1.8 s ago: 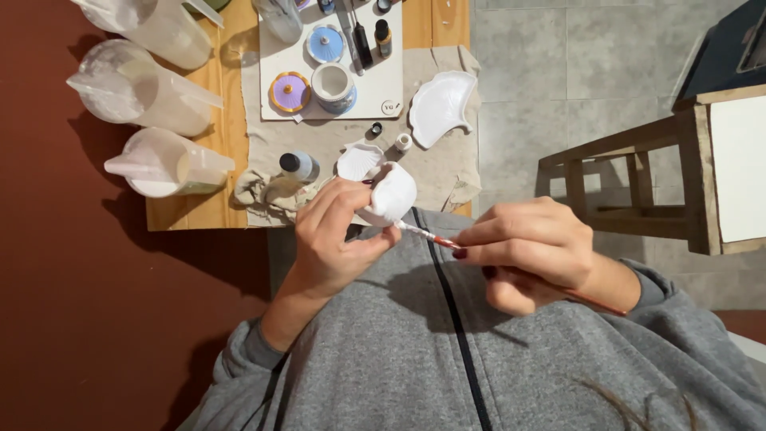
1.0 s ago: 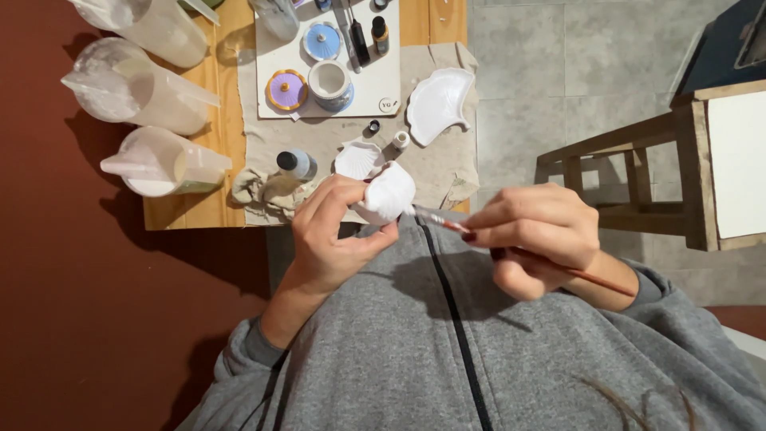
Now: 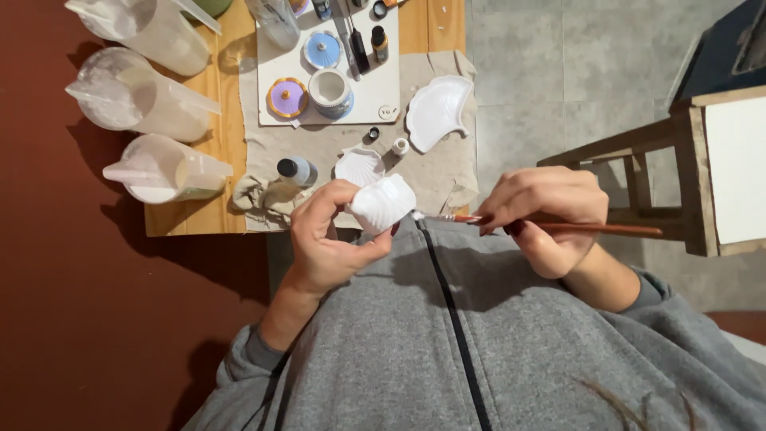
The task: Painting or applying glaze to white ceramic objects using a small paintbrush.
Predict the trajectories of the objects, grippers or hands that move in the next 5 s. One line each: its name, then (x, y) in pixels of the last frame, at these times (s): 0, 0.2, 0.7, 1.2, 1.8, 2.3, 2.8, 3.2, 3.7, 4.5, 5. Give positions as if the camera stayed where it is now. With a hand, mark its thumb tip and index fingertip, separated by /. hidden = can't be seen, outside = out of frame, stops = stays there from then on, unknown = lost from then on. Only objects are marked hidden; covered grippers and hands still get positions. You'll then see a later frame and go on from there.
white ceramic conch shell pot: (383, 204) (382, 203) (376, 212) (379, 212) (375, 216) stops
thin red-brown paintbrush: (535, 225) (538, 223) (497, 186) (501, 196) (475, 194) (539, 196) (544, 254) (548, 254) (529, 234) (541, 250) (550, 248)
left hand: (388, 226)/(365, 204) (386, 228)/(365, 205) (362, 237)/(357, 186) (370, 240)/(375, 186) (360, 242)/(372, 184) (365, 252)/(352, 191) (368, 253)/(350, 197) (366, 257)/(349, 198) (369, 260)/(352, 203) (365, 257)/(350, 195) (363, 251)/(350, 189)
right hand: (516, 220)/(492, 218) (516, 220)/(493, 217) (514, 188)/(504, 187) (512, 194)/(503, 189) (485, 193)/(475, 186) (544, 195)/(539, 180) (542, 247)/(522, 237) (548, 253)/(524, 243) (533, 235)/(516, 222) (543, 246)/(521, 235) (553, 252)/(532, 240)

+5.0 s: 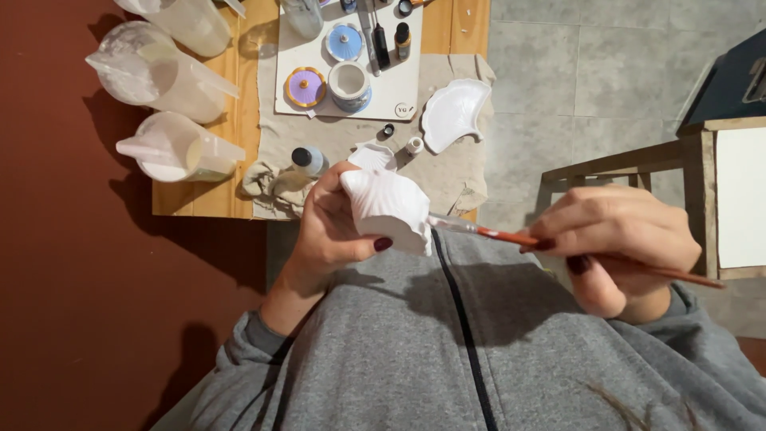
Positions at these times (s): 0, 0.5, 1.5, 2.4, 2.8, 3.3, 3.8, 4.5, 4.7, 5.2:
white ceramic conch shell pot: (389, 210) (385, 216) (379, 218) (379, 220) (383, 224) (376, 215) (373, 212) (373, 212) (373, 212) (376, 218)
thin red-brown paintbrush: (572, 251) (569, 236) (544, 272) (584, 200) (571, 210) (555, 236) (549, 236) (552, 242) (556, 260) (568, 255)
left hand: (379, 246)/(370, 183) (372, 250)/(363, 179) (365, 247)/(365, 171) (372, 253)/(354, 200) (375, 260)/(360, 199) (382, 248)/(357, 196) (382, 241)/(352, 194) (381, 244)/(350, 194) (383, 244)/(352, 199) (385, 250)/(355, 204)
right hand: (576, 255)/(554, 243) (568, 234)/(542, 229) (552, 308)/(536, 256) (616, 198)/(583, 201) (596, 198)/(559, 204) (580, 236)/(553, 222) (569, 233)/(542, 220) (566, 237)/(541, 224) (562, 261)/(540, 253) (570, 256)/(547, 249)

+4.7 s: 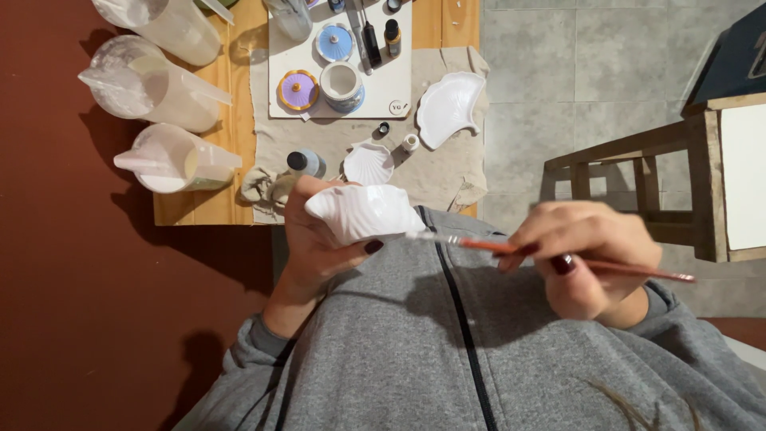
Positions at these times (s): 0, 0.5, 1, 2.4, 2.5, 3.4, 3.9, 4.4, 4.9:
white ceramic conch shell pot: (365, 213) (368, 219) (368, 222) (384, 235) (386, 235) (389, 221) (393, 220) (401, 219) (401, 219)
thin red-brown paintbrush: (551, 256) (562, 251) (564, 243) (581, 237) (572, 227) (563, 294) (557, 303) (563, 283) (568, 267)
left hand: (377, 244)/(344, 200) (379, 250)/(347, 206) (374, 253)/(347, 206) (387, 261)/(364, 230) (389, 264)/(368, 233) (386, 248)/(367, 217) (391, 247)/(373, 220) (399, 246)/(384, 224) (397, 242)/(385, 222)
right hand: (556, 257)/(534, 249) (564, 251)/(541, 245) (564, 255)/(543, 253) (585, 239)/(556, 240) (576, 216)/(548, 215) (549, 288)/(543, 272) (537, 294)/(534, 275) (551, 297)/(544, 261) (567, 262)/(546, 239)

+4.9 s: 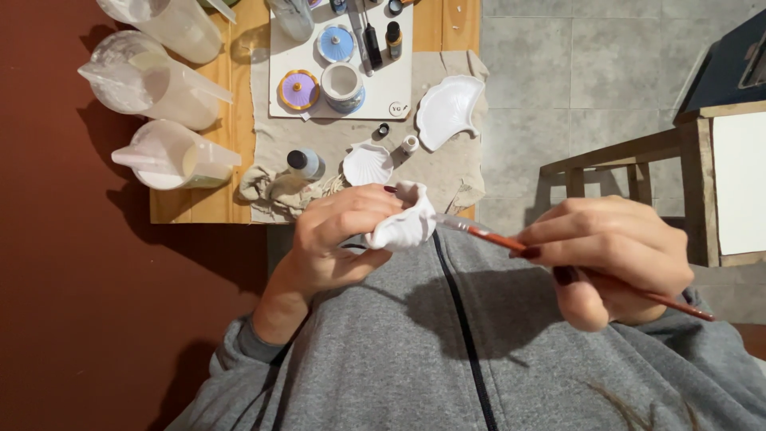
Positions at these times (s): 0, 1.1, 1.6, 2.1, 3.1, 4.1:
thin red-brown paintbrush: (571, 267) (579, 229) (562, 274) (560, 283) (550, 278) (551, 279)
right hand: (571, 262)/(549, 240) (579, 223)/(553, 213) (554, 292)/(537, 247) (541, 286)/(532, 249) (555, 305)/(531, 260) (548, 283)/(524, 264)

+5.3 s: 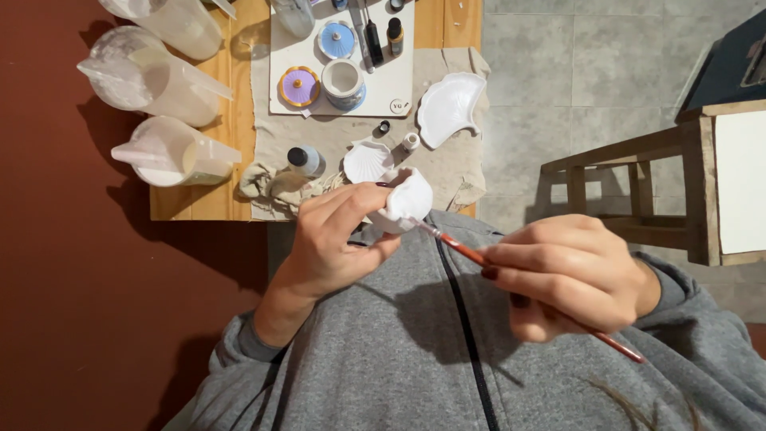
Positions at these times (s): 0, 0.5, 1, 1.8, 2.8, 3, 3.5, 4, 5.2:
white ceramic conch shell pot: (403, 201) (402, 200) (399, 200) (398, 204) (385, 167) (400, 154) (394, 150) (423, 175) (429, 187)
thin red-brown paintbrush: (527, 290) (532, 284) (538, 281) (559, 255) (451, 141) (453, 130) (474, 130) (572, 148) (561, 154)
left hand: (396, 232)/(386, 198) (395, 231)/(384, 199) (395, 229)/(380, 196) (393, 230)/(375, 198) (386, 201)/(369, 144) (403, 200)/(379, 143) (392, 181)/(386, 147) (418, 201)/(420, 171) (423, 214)/(427, 180)
right hand: (522, 325)/(511, 264) (517, 299)/(510, 251) (535, 294)/(524, 253) (573, 258)/(548, 246) (412, 215)/(428, 141) (429, 183)/(432, 121) (470, 136)/(458, 99) (569, 153)/(548, 143) (566, 163)/(554, 152)

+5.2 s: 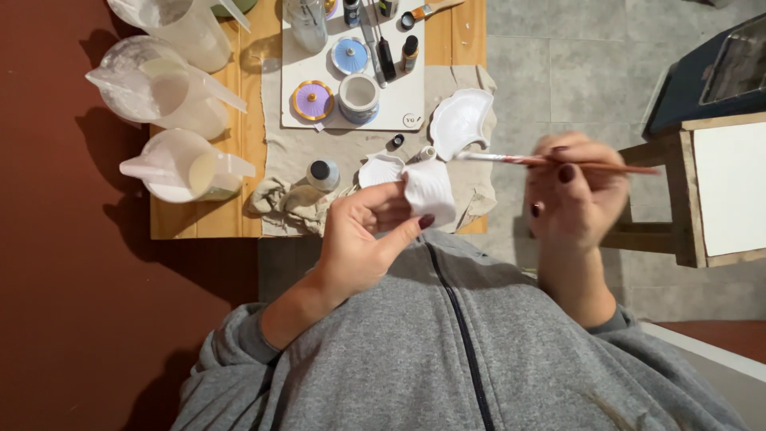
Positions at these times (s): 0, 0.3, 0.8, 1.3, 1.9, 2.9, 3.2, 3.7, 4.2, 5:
white ceramic conch shell pot: (429, 194) (420, 176) (420, 168) (419, 165) (410, 154) (425, 166) stops
thin red-brown paintbrush: (557, 163) (526, 212) (512, 259) (516, 261) (525, 263) (508, 254) (507, 258) (516, 264) (514, 265) (530, 272)
left hand: (424, 221)/(426, 188) (417, 207)/(418, 179) (416, 200)/(412, 173) (416, 199)/(412, 177) (400, 194)/(404, 184) (422, 204)/(417, 176) (420, 204)/(415, 175) stops
right hand: (561, 172)/(550, 161) (551, 216)/(540, 203) (503, 274)/(495, 234) (511, 281)/(501, 240) (538, 302)/(522, 247) (519, 294)/(510, 240) (509, 296)/(503, 241) (521, 293)/(512, 244) (521, 295)/(507, 244) (512, 271)/(504, 241)

